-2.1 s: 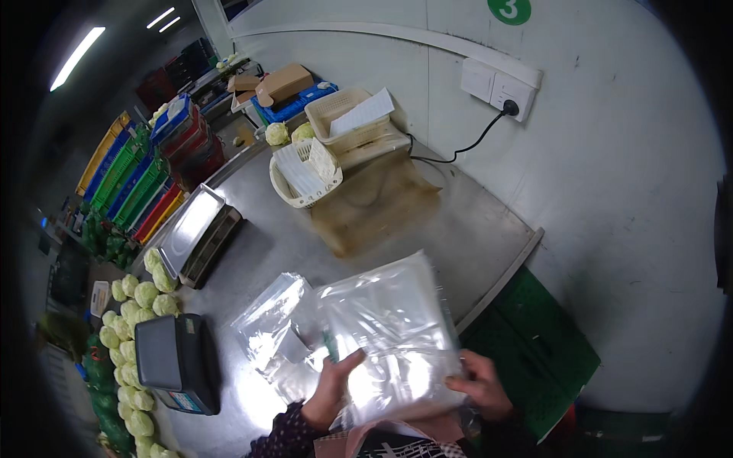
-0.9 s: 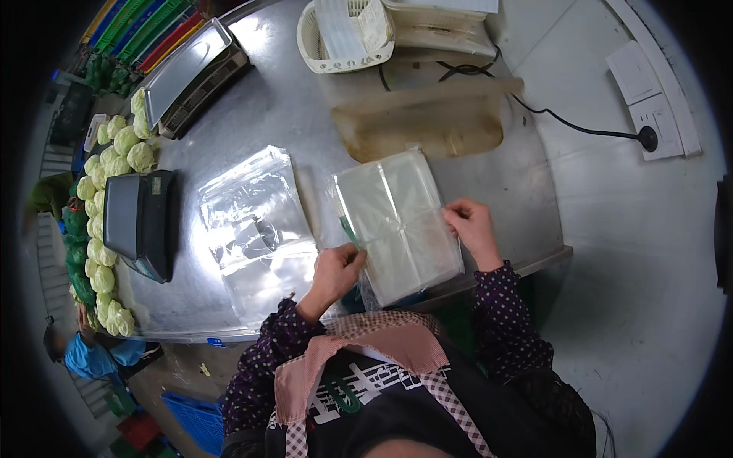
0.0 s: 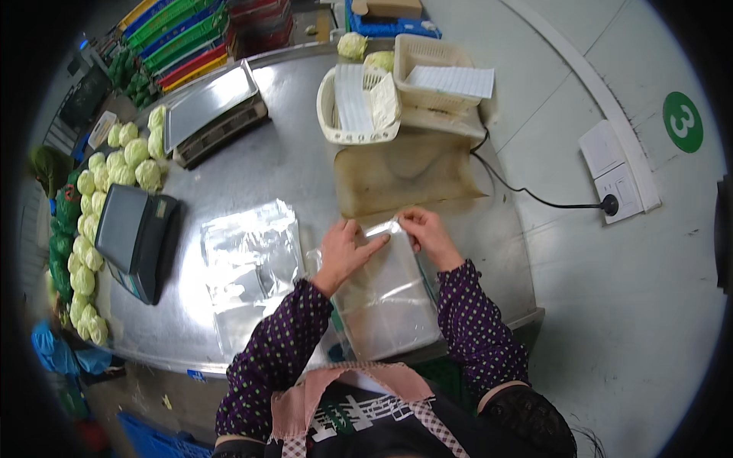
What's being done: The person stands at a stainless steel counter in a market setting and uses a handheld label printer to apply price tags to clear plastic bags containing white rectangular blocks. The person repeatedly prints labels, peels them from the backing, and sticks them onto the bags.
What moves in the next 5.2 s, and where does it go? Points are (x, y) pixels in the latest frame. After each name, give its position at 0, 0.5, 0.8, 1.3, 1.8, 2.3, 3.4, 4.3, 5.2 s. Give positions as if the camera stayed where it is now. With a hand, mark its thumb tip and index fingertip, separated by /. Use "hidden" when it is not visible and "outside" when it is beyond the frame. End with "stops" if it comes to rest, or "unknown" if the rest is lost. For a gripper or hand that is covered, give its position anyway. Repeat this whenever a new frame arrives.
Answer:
bundle of clear plastic bags: (381, 295) (377, 298) (382, 291) (382, 300) (372, 293) (378, 294) (379, 281) (381, 281) (320, 267)
clear plastic wrapper with green print: (339, 321) (335, 339) hidden hidden hidden hidden hidden hidden hidden
flat plastic packet with a small label: (441, 120) (441, 120) (453, 123) (437, 115) (438, 78) (434, 114) (450, 37) (444, 54) (451, 66)
beige rectangular basket: (438, 71) (438, 71) (438, 71) (438, 66) (426, 47) (429, 58) stops
white sticker sheets: (451, 80) (451, 80) (451, 80) (451, 80) (451, 80) (451, 80) (451, 80) (451, 80) (434, 63)
left hand: (384, 240)/(360, 234) (380, 240)/(361, 238) (388, 243)/(369, 241) (376, 252)/(359, 244) (375, 251)/(358, 242) (378, 250)/(362, 239) (380, 257)/(366, 236) (381, 260)/(365, 237) (373, 266)/(358, 240)
right hand: (400, 220)/(400, 225) (446, 144)/(439, 149) (459, 127)/(460, 130) (434, 110)/(437, 116) (412, 93)/(418, 93) (442, 117)/(445, 119) (458, 35)/(462, 35) (444, 53)/(462, 48) (409, 65)/(410, 66)

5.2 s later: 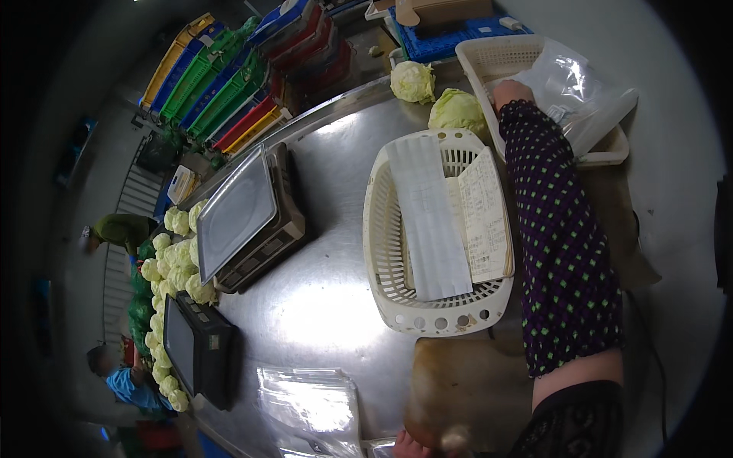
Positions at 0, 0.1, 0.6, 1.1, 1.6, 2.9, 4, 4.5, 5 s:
bundle of clear plastic bags: (380, 450) (380, 447) (384, 446) outside outside stops
stained brown sheet: (472, 392) (472, 392) (472, 392) (472, 392) (472, 392) (472, 392) (519, 406) (595, 378) (565, 243)
white sticker sheets: (538, 86) (538, 86) (524, 37) (465, 126) (390, 224) (357, 273) stops
left hand: (448, 444)/(433, 421) (448, 444)/(432, 421) (452, 444)/(437, 422) (463, 433)/(442, 420) (459, 428)/(440, 408) (370, 391)/(345, 363) outside/(445, 438) outside/(444, 453) outside
right hand: (504, 95)/(506, 95) (504, 96)/(506, 95) (500, 46)/(502, 53) (492, 252)/(489, 246) (480, 324)/(468, 313) (474, 434)/(491, 414) (570, 415)/(586, 398) (641, 378)/(637, 377) (630, 228)/(635, 229)

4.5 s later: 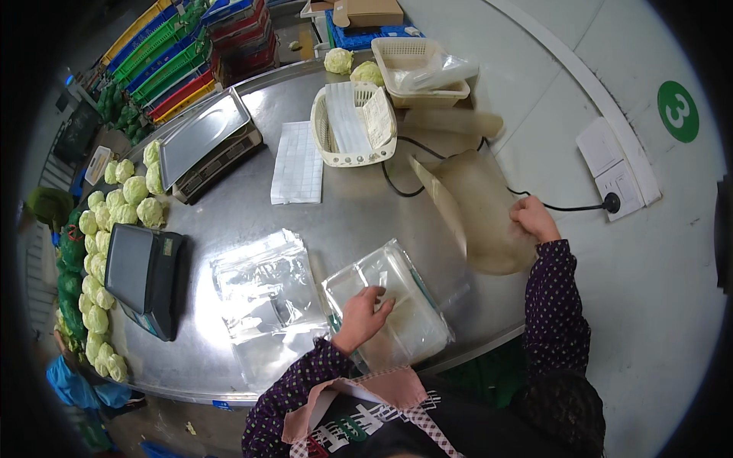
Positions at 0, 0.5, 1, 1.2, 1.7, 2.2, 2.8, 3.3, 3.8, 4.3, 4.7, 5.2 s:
bundle of clear plastic bags: (387, 307) (384, 311) (382, 309) (387, 304) (364, 314) (371, 301) (377, 299) (377, 296) (376, 292) (436, 289) (410, 315) (410, 315)
clear plastic wrapper with green print: (339, 321) (335, 318) (334, 321) (379, 309) (406, 327) (412, 302) (413, 346) (422, 371) (428, 364) (361, 294) (311, 386) (244, 398)
stained brown sheet: (475, 212) (436, 155) (427, 155) stops
left hand: (393, 301)/(383, 293) (390, 321)/(383, 307) (372, 341)/(363, 324) (384, 329)/(368, 300) (415, 318)/(404, 306) (385, 321)/(384, 308) (416, 317)/(424, 301) (415, 320)/(422, 301) (412, 371)/(418, 361) (260, 154)/(269, 165) (391, 425)/(398, 389) (255, 421)/(226, 418)
right hand: (514, 211)/(512, 214) (481, 140)/(487, 143) (418, 304)/(422, 304) (428, 302)/(423, 305) (415, 332)/(414, 314) (426, 341)/(428, 336) (432, 359)/(433, 354) (426, 406)/(425, 399) (447, 368)/(439, 367) (530, 352)/(520, 356) (448, 399)/(436, 397) (255, 393)/(246, 378)

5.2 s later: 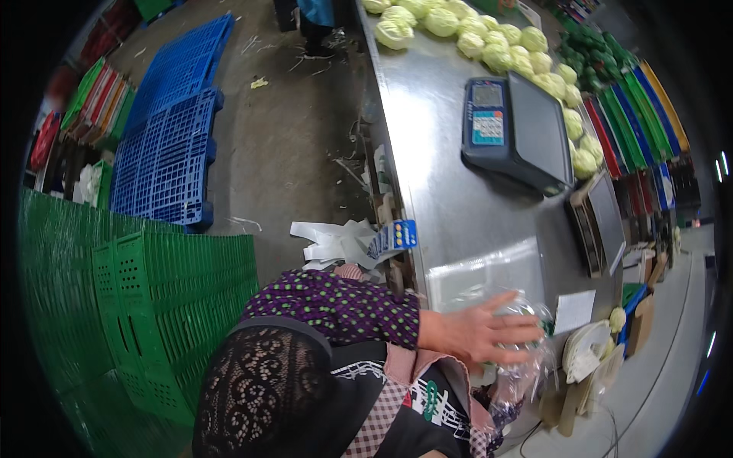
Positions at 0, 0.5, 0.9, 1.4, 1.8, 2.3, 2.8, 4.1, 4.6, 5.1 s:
bundle of clear plastic bags: (498, 415) (498, 415) (498, 415) (498, 415) (498, 415) (488, 421) (492, 425) (486, 417) (486, 425) (486, 425)
clear plastic wrapper with green print: (521, 349) (344, 163) hidden hidden hidden hidden hidden hidden hidden hidden
thin stack of clear plastic bags: hidden hidden hidden hidden hidden hidden hidden (481, 400) (494, 417) (515, 419)
left hand: (497, 356)/(521, 343) (340, 185)/(340, 181) (385, 192)/(387, 185) (321, 215)/(309, 214) (398, 285)/(389, 280) (443, 412)/(468, 414) (445, 401)/(470, 403) (478, 377)/(486, 371) (496, 404)/(502, 400) (548, 356)/(540, 381)
right hand: (492, 332)/(496, 315) (509, 232)/(512, 193) (535, 288)/(545, 263) (537, 429)/(547, 409) (479, 411)/(480, 406) (465, 437)/(465, 444) (453, 420)/(468, 419) (465, 422)/(468, 424) (494, 434)/(505, 432) (554, 435)/(558, 426)

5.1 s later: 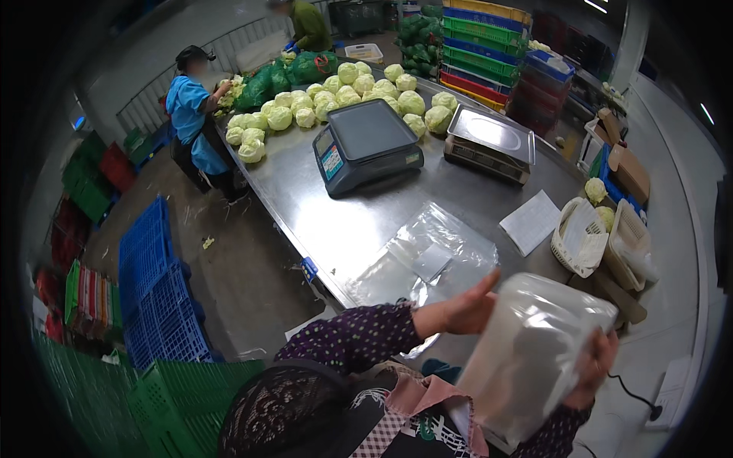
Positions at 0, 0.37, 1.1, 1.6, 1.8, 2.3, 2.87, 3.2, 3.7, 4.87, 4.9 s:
thin stack of clear plastic bags: (533, 355) (435, 331) (384, 323) (394, 301) (379, 270) (384, 292) (373, 284) (382, 292) (373, 324) (396, 293) (396, 293)
left hand: (492, 272)/(523, 300) (419, 317)/(424, 312) (327, 287)/(344, 296) (359, 277)/(361, 272) (345, 287)/(355, 270) (381, 371)/(391, 363) (365, 238)/(349, 226) (360, 249)/(355, 253) (361, 284)/(368, 274) (316, 274)/(312, 273) (320, 272)/(317, 273)
right hand: (597, 333)/(595, 321) (469, 297)/(469, 288) (427, 343)/(430, 334) (428, 325)/(441, 319) (412, 319)/(452, 308) (420, 324)/(424, 321) (403, 307)/(399, 316) (392, 320)/(403, 317) (398, 353)/(407, 343) (427, 334)/(446, 324) (428, 333)/(447, 323)

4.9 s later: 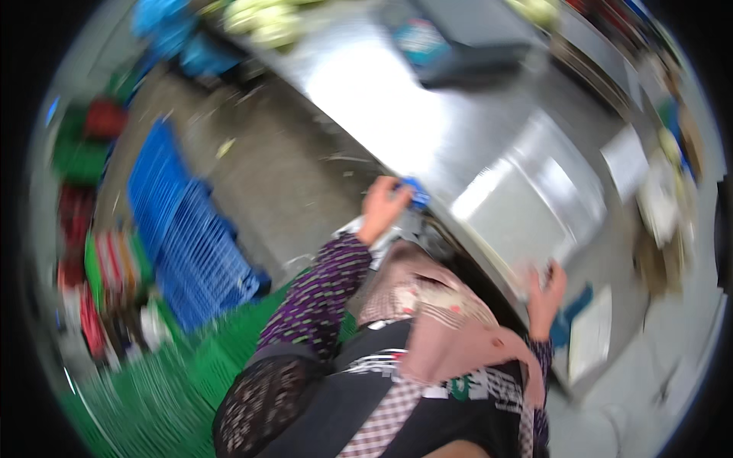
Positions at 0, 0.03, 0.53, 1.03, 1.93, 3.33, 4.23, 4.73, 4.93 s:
strip of blue labels: (415, 194) (418, 191) (484, 244) (461, 269) (518, 269) (515, 292) (491, 266) (514, 289) (512, 295)
blue and white label: hidden hidden hidden (560, 227) (527, 221) (562, 193) hidden hidden hidden
blue and white label: hidden hidden hidden hidden hidden (528, 223) (572, 187) stops
blue and white label: hidden hidden hidden hidden hidden hidden (543, 219) (524, 221) (524, 221)
left hand: (408, 189)/(399, 186) (413, 187)/(404, 184) (473, 237)/(470, 231) (450, 281)/(452, 274) (491, 275)/(502, 269) (485, 295)/(491, 287) (478, 278)/(475, 273) (488, 293)/(495, 285) (488, 298)/(496, 290)
right hand: (535, 272)/(552, 262) (536, 271)/(553, 261) (492, 245)/(497, 220) (569, 231)/(571, 224) (515, 240)/(517, 240) (514, 238)/(519, 239) (545, 217)/(553, 213) (513, 239)/(521, 237) (513, 238)/(520, 238)

